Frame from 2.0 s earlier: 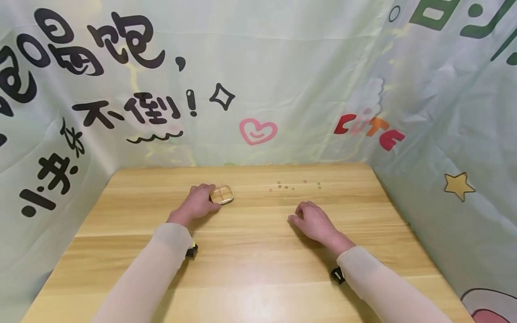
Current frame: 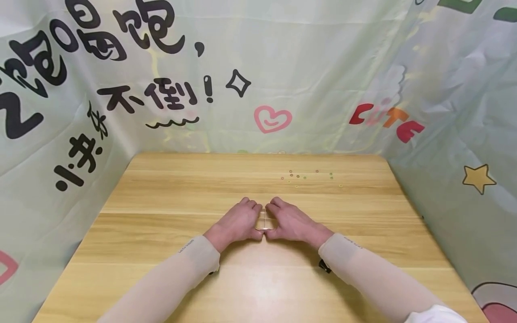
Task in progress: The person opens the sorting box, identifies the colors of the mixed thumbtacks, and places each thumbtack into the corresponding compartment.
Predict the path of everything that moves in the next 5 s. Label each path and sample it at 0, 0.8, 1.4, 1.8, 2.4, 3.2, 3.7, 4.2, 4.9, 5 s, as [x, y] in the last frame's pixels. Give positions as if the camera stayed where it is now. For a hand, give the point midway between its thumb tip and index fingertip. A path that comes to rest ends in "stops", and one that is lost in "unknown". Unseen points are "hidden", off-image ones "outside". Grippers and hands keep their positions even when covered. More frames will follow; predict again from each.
left hand: [265, 223] [266, 223] [266, 221] [266, 222] [265, 221] [264, 215] stops
right hand: [270, 222] [269, 221] [274, 219] [275, 208] [278, 201] [283, 198] [300, 185] [299, 179] [294, 181] [294, 181]

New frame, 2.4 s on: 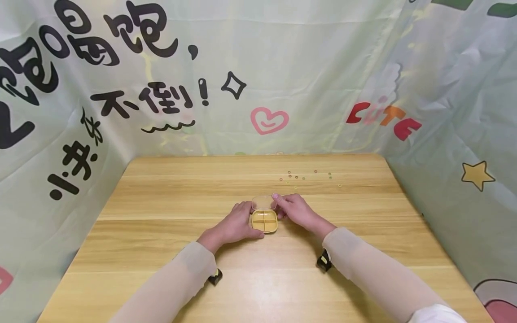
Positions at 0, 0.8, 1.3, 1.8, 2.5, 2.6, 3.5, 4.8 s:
small yellow thumbtack: hidden hidden hidden hidden [290, 183] [290, 183] [288, 181] [297, 198]
left hand: [264, 224] [264, 218] [263, 215] stops
right hand: [277, 203] [282, 200] [298, 187] [297, 180] [292, 182] [292, 182] [293, 180] [304, 199]

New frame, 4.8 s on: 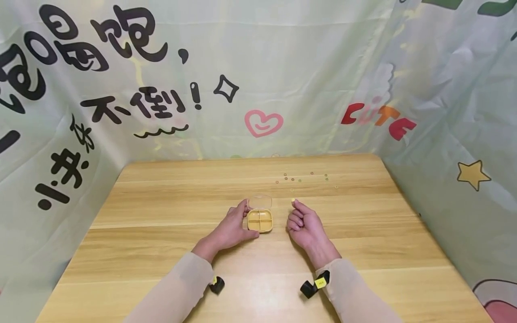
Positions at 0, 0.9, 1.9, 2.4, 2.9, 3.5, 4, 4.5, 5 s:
small yellow thumbtack: [293, 201] [295, 200] [281, 203] [255, 212] [253, 216] hidden hidden hidden hidden
right hand: [300, 202] [302, 203] [287, 205] [261, 214] [257, 220] [268, 209] [299, 184] [297, 187] [298, 190]

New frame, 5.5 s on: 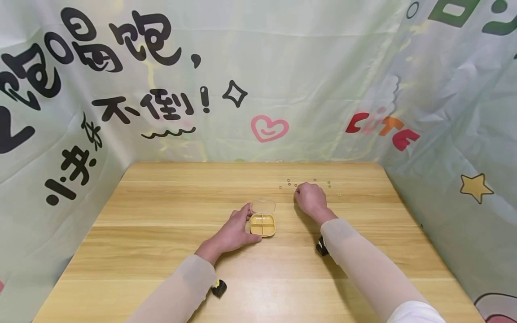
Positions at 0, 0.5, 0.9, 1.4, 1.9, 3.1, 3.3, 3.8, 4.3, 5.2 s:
small yellow thumbtack: [297, 194] [298, 192] [297, 197] [292, 205] [292, 205] [293, 207] [292, 207] [270, 214] [261, 216] [258, 221]
right hand: [301, 195] [302, 194] [303, 196] [297, 206] [298, 208] [299, 209] [298, 209] [273, 214] [265, 216] [264, 222]

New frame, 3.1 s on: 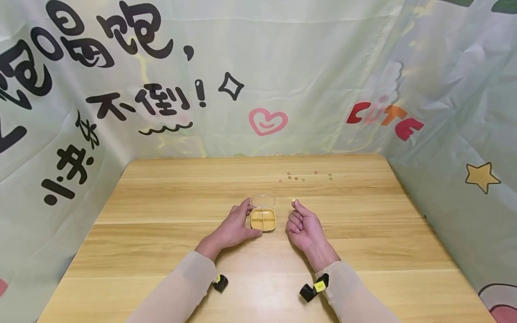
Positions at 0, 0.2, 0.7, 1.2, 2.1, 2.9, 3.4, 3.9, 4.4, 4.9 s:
small yellow thumbtack: [293, 201] [292, 201] [271, 208] [262, 211] [259, 215] [259, 215] hidden hidden hidden hidden
right hand: [300, 203] [298, 203] [273, 208] [265, 211] [265, 216] [265, 215] [292, 197] [341, 179] [349, 183] [347, 184]

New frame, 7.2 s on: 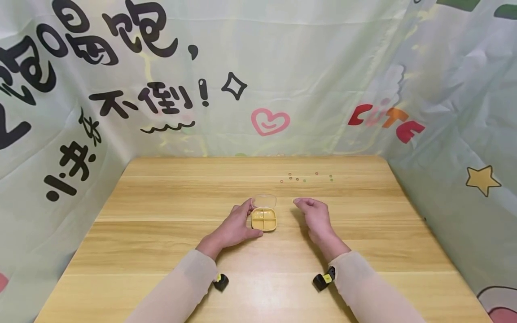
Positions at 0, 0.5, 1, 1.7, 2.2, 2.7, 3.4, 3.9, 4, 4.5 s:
small yellow thumbtack: [294, 201] [293, 200] [294, 199] [295, 199] [294, 200] [284, 200] [269, 206] [260, 209] [259, 210] [260, 213]
right hand: [299, 202] [298, 203] [300, 203] [302, 203] [300, 203] [289, 203] [273, 206] [265, 209] stops

